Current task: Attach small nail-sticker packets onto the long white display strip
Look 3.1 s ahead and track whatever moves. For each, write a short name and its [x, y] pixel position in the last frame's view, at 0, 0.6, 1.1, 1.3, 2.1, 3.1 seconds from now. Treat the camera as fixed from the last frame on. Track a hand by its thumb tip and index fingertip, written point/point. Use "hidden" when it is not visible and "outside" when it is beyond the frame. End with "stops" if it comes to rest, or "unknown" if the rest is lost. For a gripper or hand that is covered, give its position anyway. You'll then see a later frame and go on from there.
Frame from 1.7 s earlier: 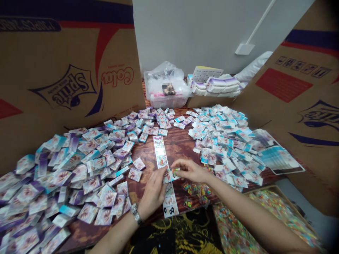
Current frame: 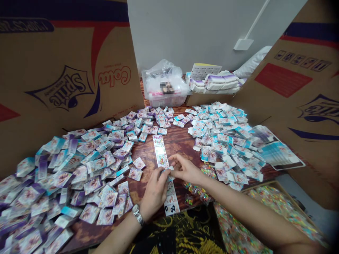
long white sticker strip: [164, 168] [164, 168] [164, 168] [164, 168] [165, 175] [158, 187]
left hand: [164, 181]/[171, 170] [161, 180]/[167, 168] [160, 181]/[161, 164] [159, 180]/[160, 164] [139, 177]/[142, 163] [158, 171]/[165, 172]
right hand: [171, 173]/[170, 162] [171, 172]/[168, 166] [167, 172]/[164, 169] [168, 173]/[162, 170] [161, 165]/[160, 161] [169, 200]/[160, 202]

